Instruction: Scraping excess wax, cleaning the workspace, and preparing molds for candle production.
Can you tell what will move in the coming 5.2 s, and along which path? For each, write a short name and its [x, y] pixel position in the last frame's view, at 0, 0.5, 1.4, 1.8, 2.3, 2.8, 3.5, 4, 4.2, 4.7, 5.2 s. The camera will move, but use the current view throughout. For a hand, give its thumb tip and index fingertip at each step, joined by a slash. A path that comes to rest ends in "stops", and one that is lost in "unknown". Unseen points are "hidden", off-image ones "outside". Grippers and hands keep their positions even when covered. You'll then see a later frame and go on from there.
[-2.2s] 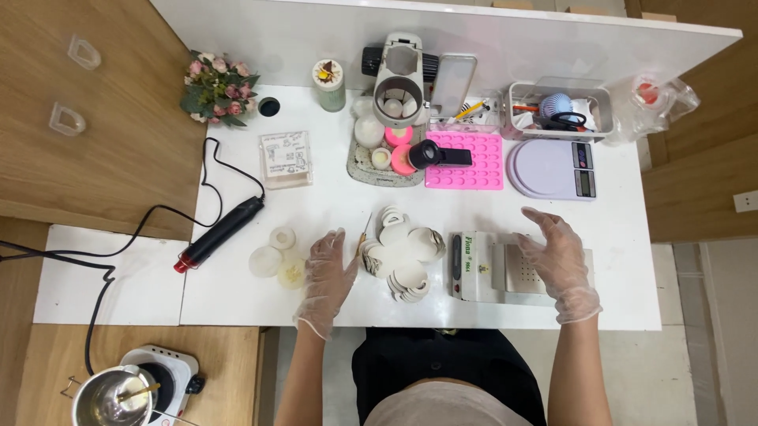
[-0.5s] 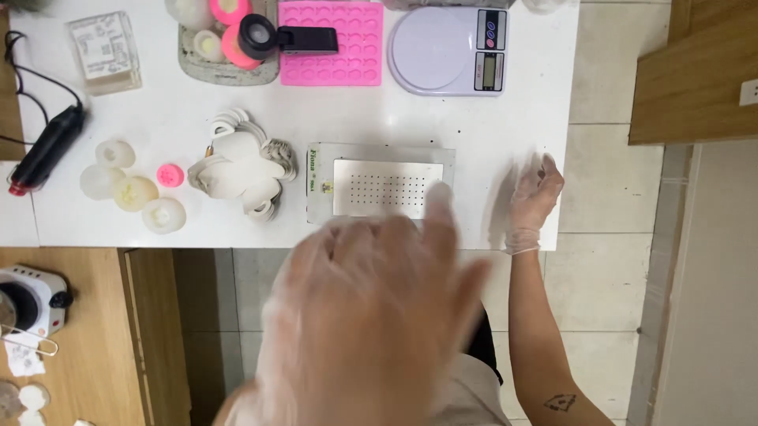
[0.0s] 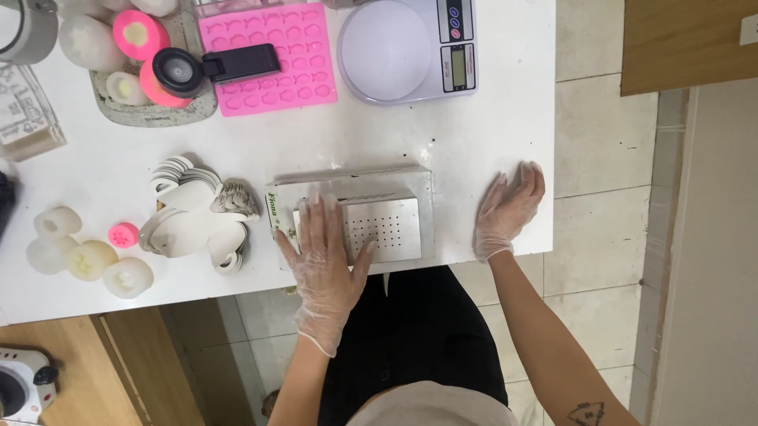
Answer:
white and steel Fiona heating machine: [353, 220] [353, 220] [353, 220] [364, 217] [395, 229] [484, 214] [457, 202] [460, 196] stops
small clear plastic strip: hidden hidden hidden hidden hidden hidden hidden hidden hidden [231, 380] [215, 398]
left hand: [373, 244]/[334, 202] [359, 226]/[339, 199] [337, 248]/[296, 230] [288, 251]/[270, 235] [315, 245]/[321, 253] [402, 227]/[392, 207] [330, 203]/[308, 213] [324, 217]/[316, 213] [323, 255]/[326, 256] [251, 402]/[263, 388] [205, 404]/[230, 400]
right hand: [501, 176]/[528, 162] [494, 174]/[530, 158] [489, 180]/[515, 164] [436, 187]/[429, 186] [436, 213]/[458, 169] [550, 196]/[530, 183] [529, 171]/[526, 178] [613, 166]/[594, 160] [583, 203]/[563, 149] [231, 400]/[241, 386] [204, 396]/[212, 387]

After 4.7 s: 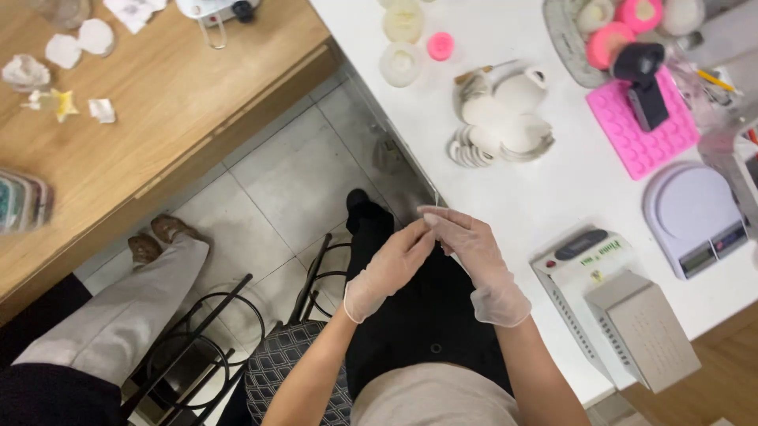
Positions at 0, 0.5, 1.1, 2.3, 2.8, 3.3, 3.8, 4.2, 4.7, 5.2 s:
stack of white petal-shaped paper box blanks: [502, 116] [502, 116] [502, 116] [502, 116] [502, 116] [502, 116] [511, 187] [509, 170] [653, 223] outside
small clear plastic strip: [436, 204] [330, 174] [339, 207] hidden hidden hidden hidden hidden hidden hidden
clear plastic bag: [390, 154] [390, 154] [314, 94] [321, 122] hidden hidden hidden hidden hidden hidden
left hand: [432, 236]/[435, 236] [315, 165]/[322, 187] [329, 137]/[329, 127] [312, 190]/[306, 189] [370, 210]/[355, 205] [464, 221]/[454, 207] [557, 193]/[521, 168] [538, 153]/[519, 146] [725, 164]/[704, 178] outside
right hand: [433, 217]/[421, 212] [340, 165]/[338, 165] [354, 204]/[355, 210] [331, 179]/[336, 178] [409, 218]/[381, 213] outside [658, 261]/[665, 221] [610, 203]/[605, 202] outside outside

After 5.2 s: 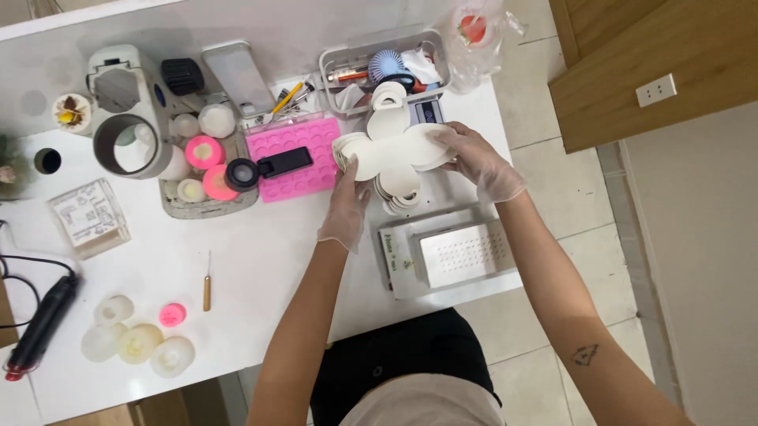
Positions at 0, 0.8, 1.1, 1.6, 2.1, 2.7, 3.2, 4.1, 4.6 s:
stack of white petal-shaped paper box blanks: [392, 150] [378, 162] stops
yellow-handled craft knife: [287, 98] [287, 98] [287, 98] [260, 118] [300, 208] [354, 334] [328, 336] [334, 285] [332, 282]
left hand: [354, 159]/[355, 157] [347, 202]/[341, 197] [322, 269]/[325, 260] [301, 384]/[300, 374] [264, 357]/[262, 344] [283, 283]/[259, 257] [276, 286]/[257, 260] stops
right hand: [437, 135]/[432, 131] [410, 106]/[418, 78] [278, 101]/[271, 93] [264, 118]/[258, 117] [269, 133]/[267, 135] [355, 329]/[357, 318] [321, 348]/[332, 321] [336, 288]/[338, 282] [332, 287]/[336, 285]

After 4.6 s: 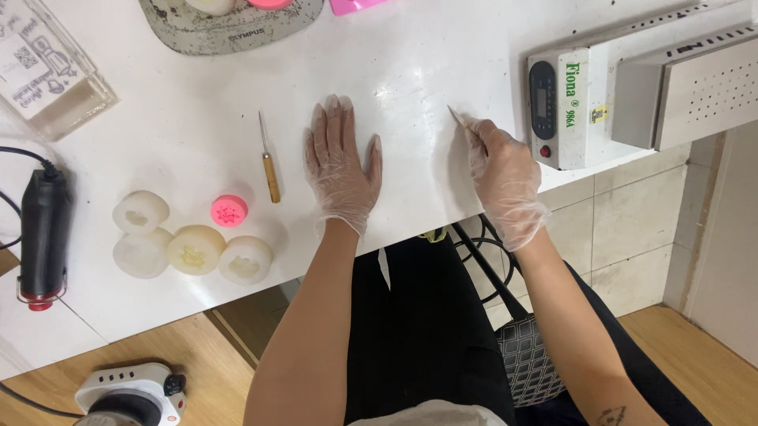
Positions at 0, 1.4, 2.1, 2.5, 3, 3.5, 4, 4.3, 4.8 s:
yellow-handled craft knife: [465, 127] [465, 138] [455, 144] [464, 80] [416, 78] [518, 32] [440, 42] [405, 76] [402, 118]
right hand: [471, 137]/[473, 131] [468, 148]/[472, 151] [459, 151]/[463, 155] [475, 89]/[474, 98] [428, 76]/[433, 82] [524, 48]/[533, 42] [453, 53]/[461, 49] [413, 78]/[427, 75] [410, 116]/[412, 100]

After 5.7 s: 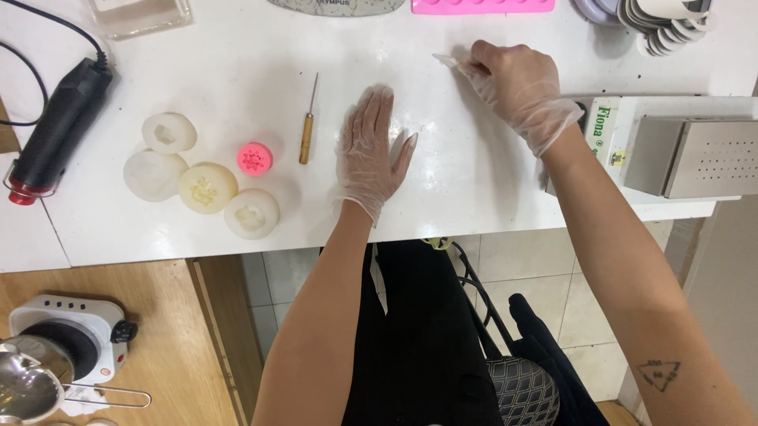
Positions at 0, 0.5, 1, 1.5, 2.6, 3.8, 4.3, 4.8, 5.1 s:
yellow-handled craft knife: [459, 66] [459, 97] [437, 129] [377, 51] [423, 144] [471, 120] [445, 156] [425, 183] [462, 187]
left hand: [411, 139]/[386, 93] [411, 138]/[385, 92] [413, 138]/[384, 90] [418, 145]/[388, 102] [390, 160]/[355, 129] [385, 270]/[362, 236] [382, 272]/[363, 238] [379, 279]/[364, 247] [370, 277]/[356, 247]
right hand: [464, 68]/[476, 68] [464, 109]/[472, 106] [444, 128]/[452, 120] [385, 49]/[379, 38] [436, 152]/[426, 140] [473, 135]/[475, 126] [454, 169]/[450, 156] [432, 182]/[439, 180] [463, 191]/[466, 194]

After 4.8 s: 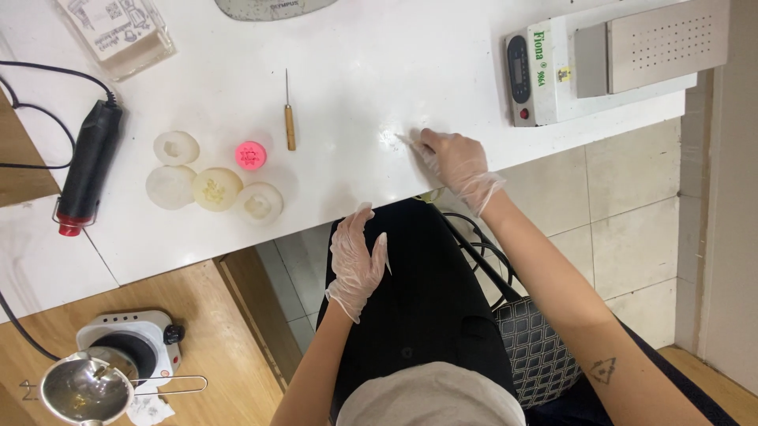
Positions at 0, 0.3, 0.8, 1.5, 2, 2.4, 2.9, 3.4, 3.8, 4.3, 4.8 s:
yellow-handled craft knife: [416, 146] [451, 142] [427, 152] [413, 145] [401, 148] [390, 154] [383, 159] [381, 165] [284, 241] [81, 402] outside
left hand: [384, 234]/[365, 206] [375, 232]/[358, 206] [366, 234]/[350, 208] [362, 241]/[366, 232] [340, 207]/[369, 218] [374, 185]/[343, 151] [386, 174]/[360, 148] [376, 173]/[358, 148] [318, 226]/[297, 199] outside/[62, 395] outside/[39, 384]
right hand: [422, 142]/[429, 141] [452, 146]/[457, 149] [432, 165]/[434, 159] [422, 156]/[421, 151] [415, 160]/[411, 152] [399, 158]/[400, 157] [391, 169]/[394, 162] [379, 168]/[385, 174] [332, 211]/[337, 209] [98, 402]/[111, 391] outside/[37, 415]

